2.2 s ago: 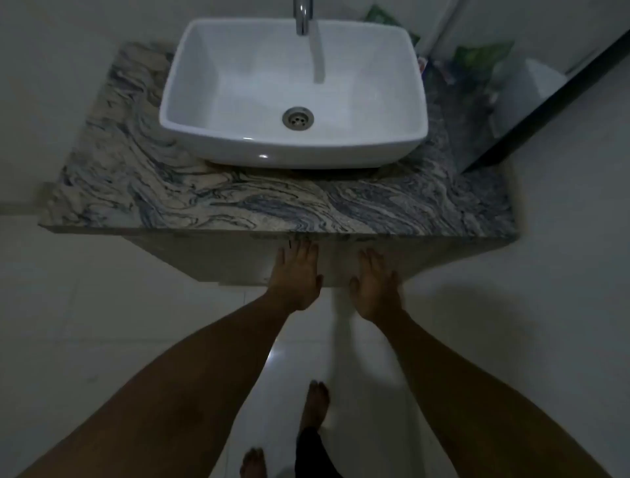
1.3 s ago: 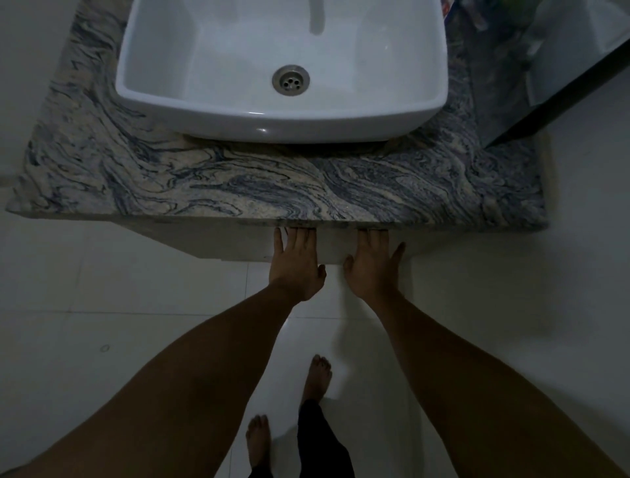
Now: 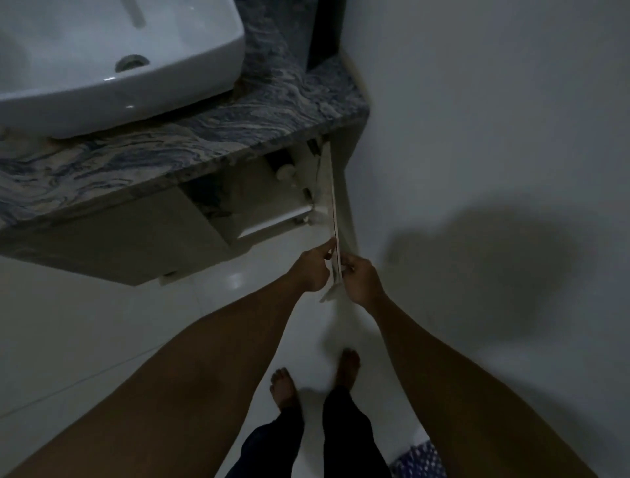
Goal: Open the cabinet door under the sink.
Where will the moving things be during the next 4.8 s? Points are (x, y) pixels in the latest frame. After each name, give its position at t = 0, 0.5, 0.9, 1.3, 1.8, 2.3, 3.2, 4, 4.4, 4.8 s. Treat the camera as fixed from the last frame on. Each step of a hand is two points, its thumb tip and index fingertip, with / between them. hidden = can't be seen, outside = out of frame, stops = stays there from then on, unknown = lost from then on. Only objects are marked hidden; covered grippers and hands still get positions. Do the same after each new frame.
white cabinet door: (331, 212) (349, 212) (349, 209) (364, 219) stops
white cabinet door: (123, 237) (123, 237) (123, 237) (123, 237) (123, 237) (126, 239) (109, 268) (69, 311) (29, 332) (24, 323)
left hand: (316, 269)/(329, 238) (377, 253)/(386, 222) (379, 257)/(386, 222) (299, 253)/(277, 227) (164, 238)/(129, 213) (146, 231)/(118, 212) (136, 296)/(126, 260) (53, 386)/(49, 357) outside outside
right hand: (346, 267)/(333, 257) (408, 251)/(407, 247) (416, 247)/(414, 233) (342, 231)/(335, 213) (201, 220)/(195, 203) (183, 217)/(184, 189) (180, 275)/(177, 267) (75, 392)/(67, 393) outside (8, 429)/(11, 409)

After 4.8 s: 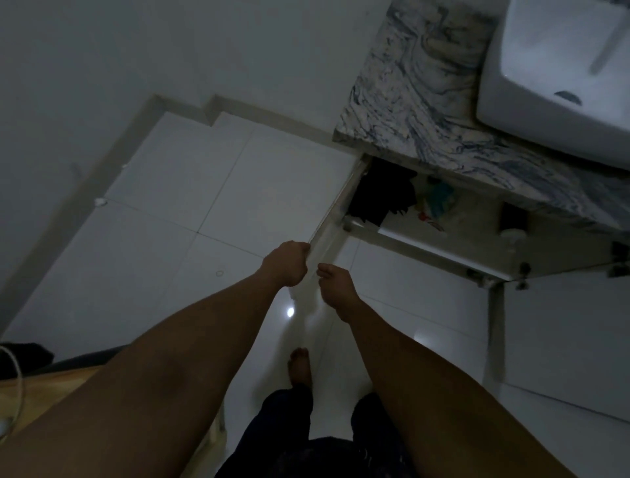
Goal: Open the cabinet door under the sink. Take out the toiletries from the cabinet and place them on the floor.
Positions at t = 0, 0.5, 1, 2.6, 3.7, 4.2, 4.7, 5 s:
white cabinet door: (332, 212) (336, 226) stops
large brown bottle with white pump: (513, 224) (513, 224) hidden hidden hidden hidden (522, 220) (524, 244)
left hand: (300, 260)/(304, 251) (398, 262)/(391, 243) (485, 253)/(471, 237) (468, 219)/(469, 203) unknown
right hand: (323, 283)/(320, 268) (437, 284)/(437, 271) (522, 267)/(518, 258) (498, 223)/(507, 212) unknown

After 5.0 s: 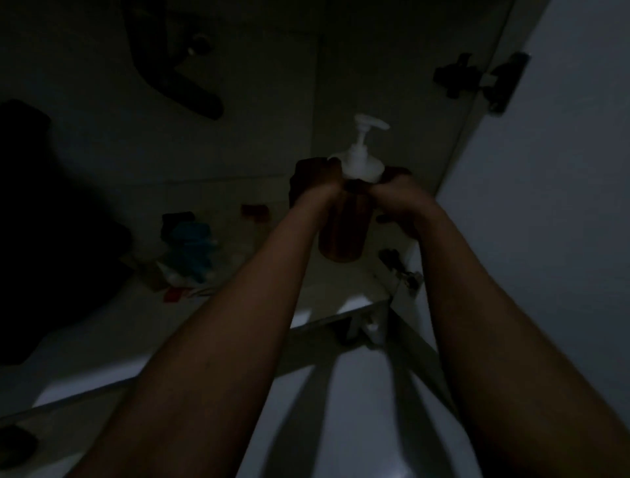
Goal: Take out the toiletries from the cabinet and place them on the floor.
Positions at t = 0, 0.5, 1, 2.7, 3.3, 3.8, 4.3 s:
large brown bottle with white pump: (349, 207) (396, 299) (381, 363) (365, 383) stops
clear plastic tray: hidden (305, 268) (305, 268) (304, 263) (294, 369) (300, 448) (315, 451)
left hand: (335, 157)/(339, 167) (380, 267)/(375, 258) (369, 343)/(364, 332) (283, 267)/(268, 268) (258, 332)/(247, 346) (264, 452)/(261, 446) (282, 452)/(275, 456)
right hand: (347, 185)/(355, 181) (384, 302)/(405, 279) (375, 370)/(390, 332) (316, 251)/(321, 260) (321, 348)/(326, 357) (328, 434)/(328, 428) (335, 426)/(337, 414)

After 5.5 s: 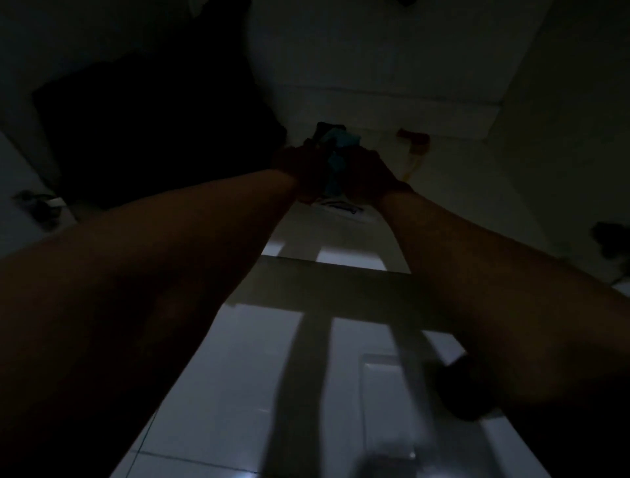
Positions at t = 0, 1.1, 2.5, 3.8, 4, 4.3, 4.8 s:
small blue soap pump bottle: (335, 172) (331, 157) (338, 367) stops
left hand: (324, 187)/(324, 143) (306, 166)/(307, 130) (310, 363)/(286, 331) (340, 160)/(321, 136) (346, 159)/(332, 128) (361, 159)/(329, 128) (344, 144)/(311, 121)
right hand: (334, 171)/(339, 149) (339, 164)/(346, 132) (319, 345)/(340, 338) (371, 168)/(389, 150) (361, 164)/(385, 144) (360, 161)/(400, 134) (372, 148)/(416, 125)

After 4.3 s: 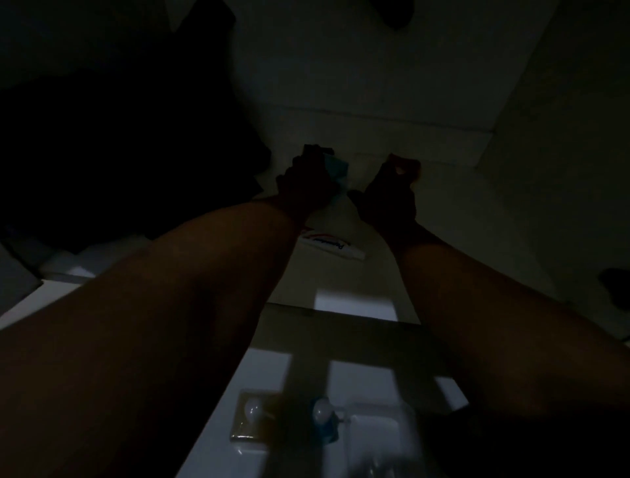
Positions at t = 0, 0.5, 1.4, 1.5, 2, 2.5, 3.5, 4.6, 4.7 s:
square blue soap pump bottle: (335, 173) (315, 164) (225, 383) (221, 413) (229, 375) (256, 370) (262, 391) stops
translucent white pump bottle: (369, 187) (379, 191) (314, 395) (311, 418) (315, 373) (311, 371) (312, 387) (322, 385) (322, 385)
left hand: (350, 186)/(315, 152) (331, 171)/(295, 146) (213, 332)/(222, 355) (218, 358)/(220, 387) (215, 347)/(218, 354) (243, 345)/(250, 353) (248, 374)/(241, 371) (309, 252)/(312, 222) (309, 251)/(323, 215)
right hand: (348, 189)/(392, 161) (361, 176)/(409, 153) (274, 375)/(311, 300) (263, 404)/(310, 340) (296, 363)/(333, 321) (291, 366)/(318, 329) (294, 374)/(318, 345) (390, 258)/(393, 239) (383, 255)/(389, 225)

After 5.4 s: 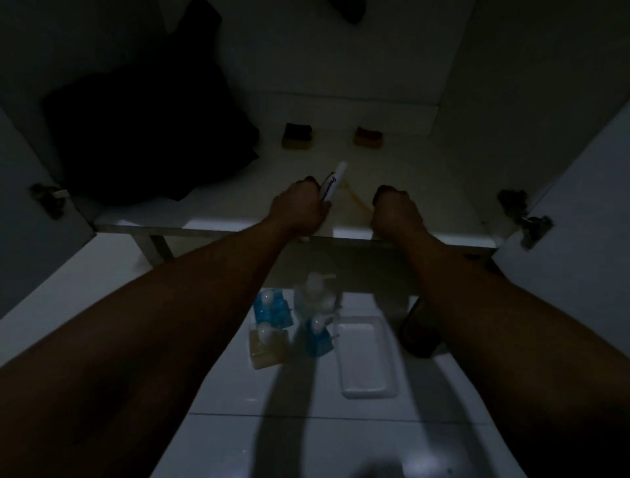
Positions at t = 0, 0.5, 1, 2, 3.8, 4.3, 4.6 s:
red and white toothpaste tube: (329, 189) (385, 328) (434, 427) (429, 447) hidden hidden hidden
yellow toothbrush: (362, 204) (407, 321) (452, 428) hidden hidden hidden hidden
yellow sponge with dark green top: (297, 136) (297, 136) (297, 136) (297, 136) (301, 127) (320, 151) (301, 180)
yellow sponge with red top: (368, 138) (368, 138) (368, 138) (368, 138) (363, 132) (352, 160) (332, 181)
left hand: (329, 201)/(314, 192) (394, 326)/(377, 316) (443, 425)/(415, 400) (379, 317)/(373, 334) (335, 178)/(311, 123) (319, 168)/(321, 156) (304, 200)/(293, 184)
right hand: (378, 220)/(381, 206) (401, 351)/(403, 354) (448, 466)/(446, 464) (401, 297)/(397, 296) (350, 169)/(361, 125) (356, 173)/(359, 157) (351, 181)/(355, 191)

